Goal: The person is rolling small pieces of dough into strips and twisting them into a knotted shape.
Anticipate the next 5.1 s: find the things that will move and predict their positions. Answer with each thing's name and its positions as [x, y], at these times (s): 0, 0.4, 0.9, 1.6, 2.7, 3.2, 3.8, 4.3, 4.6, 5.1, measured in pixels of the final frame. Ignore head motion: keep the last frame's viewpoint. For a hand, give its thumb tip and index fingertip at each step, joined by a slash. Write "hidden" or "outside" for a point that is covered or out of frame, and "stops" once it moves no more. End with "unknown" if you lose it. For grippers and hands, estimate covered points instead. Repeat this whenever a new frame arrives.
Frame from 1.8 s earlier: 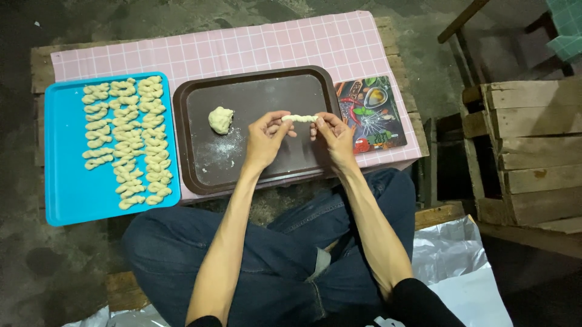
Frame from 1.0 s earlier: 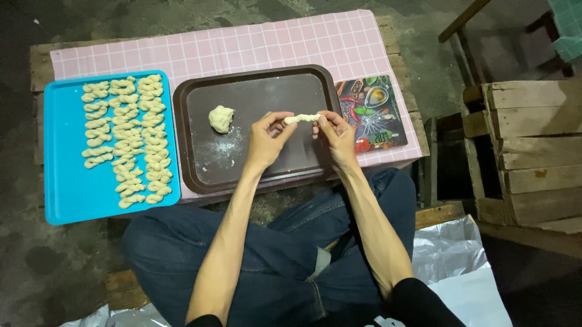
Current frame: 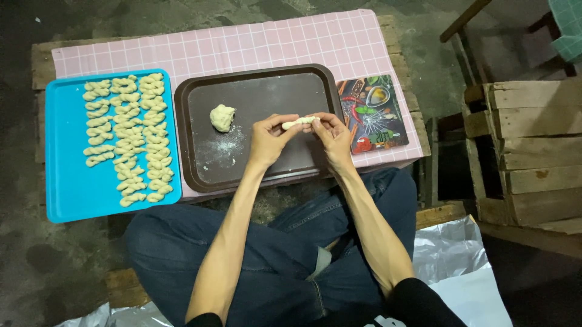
twisted dough strip: [300, 122] [301, 122] [279, 144] [102, 164] [98, 168] stops
left hand: [302, 127]/[297, 115] [299, 129]/[298, 120] [278, 145]/[280, 137] [100, 165]/[97, 156] [95, 170]/[97, 160] [76, 168]/[73, 157] [73, 165]/[75, 164] [86, 156]/[72, 155] [83, 136]/[75, 134] [236, 129]/[228, 99]
right hand: [316, 121]/[315, 116] [314, 123]/[316, 111] [286, 142]/[286, 133] [270, 152]/[266, 145] [271, 152]/[265, 148] [270, 151]/[265, 147] [272, 152]/[267, 148] [272, 153]/[266, 149] [271, 153]/[266, 149] [283, 150]/[278, 143]

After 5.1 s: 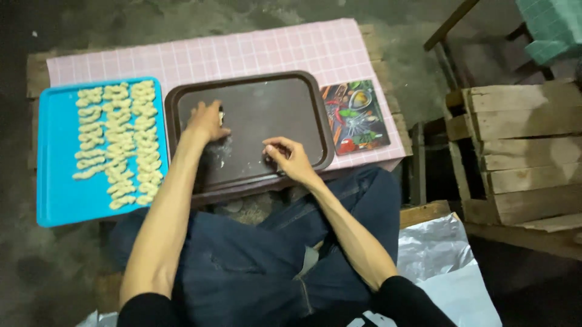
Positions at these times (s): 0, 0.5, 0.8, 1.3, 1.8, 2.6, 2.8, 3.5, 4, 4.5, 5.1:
large dough lump: [216, 117] [229, 112] [254, 134] [259, 133] [265, 141] [263, 122] [267, 123] [231, 108] [211, 113] [214, 119] [214, 122]
small dough piece: hidden hidden hidden hidden hidden [285, 126] [285, 126] [298, 120] [356, 111] [356, 116] [355, 116]
left hand: [225, 132]/[216, 104] [235, 108]/[236, 109] [272, 134]/[267, 140] [276, 128]/[268, 139] [267, 123]/[269, 144] [286, 133]/[273, 108] [283, 135]/[281, 117] [240, 96]/[253, 102] [221, 121]/[207, 98] [222, 129]/[206, 106] [223, 133]/[203, 108]
right hand: [268, 149]/[263, 143] [269, 145]/[272, 125] [266, 153]/[266, 138] [269, 144]/[265, 131] [275, 141]/[268, 139] [284, 134]/[285, 128] [283, 133]/[282, 129] [302, 120]/[298, 119] [355, 115]/[361, 113] [386, 102]/[383, 100] [360, 112]/[365, 109]

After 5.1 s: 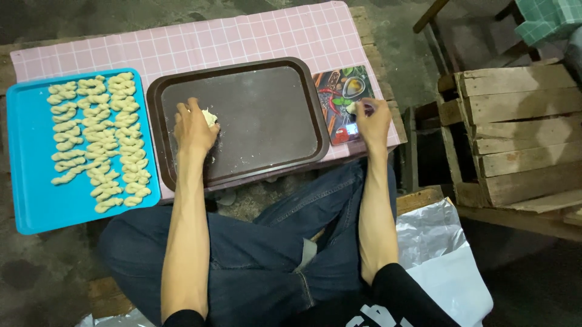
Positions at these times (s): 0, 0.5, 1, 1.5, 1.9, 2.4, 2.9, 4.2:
small dough piece: [352, 108] [354, 109] [344, 102] [338, 107] [291, 120] [282, 125] [292, 130] [262, 150]
left hand: [216, 129]/[194, 104] [211, 132]/[189, 110] [217, 120]/[214, 115] [211, 109]/[209, 118] [269, 118]/[267, 118] [288, 128]/[276, 121] [287, 118]/[289, 123] [245, 120]/[262, 101]
right hand: [358, 104]/[362, 101] [349, 111]/[356, 107] [341, 103]/[343, 102] [335, 108]/[337, 106] [292, 121]/[293, 115] [289, 125]/[279, 125] [296, 126]/[292, 120] [273, 157]/[266, 136]

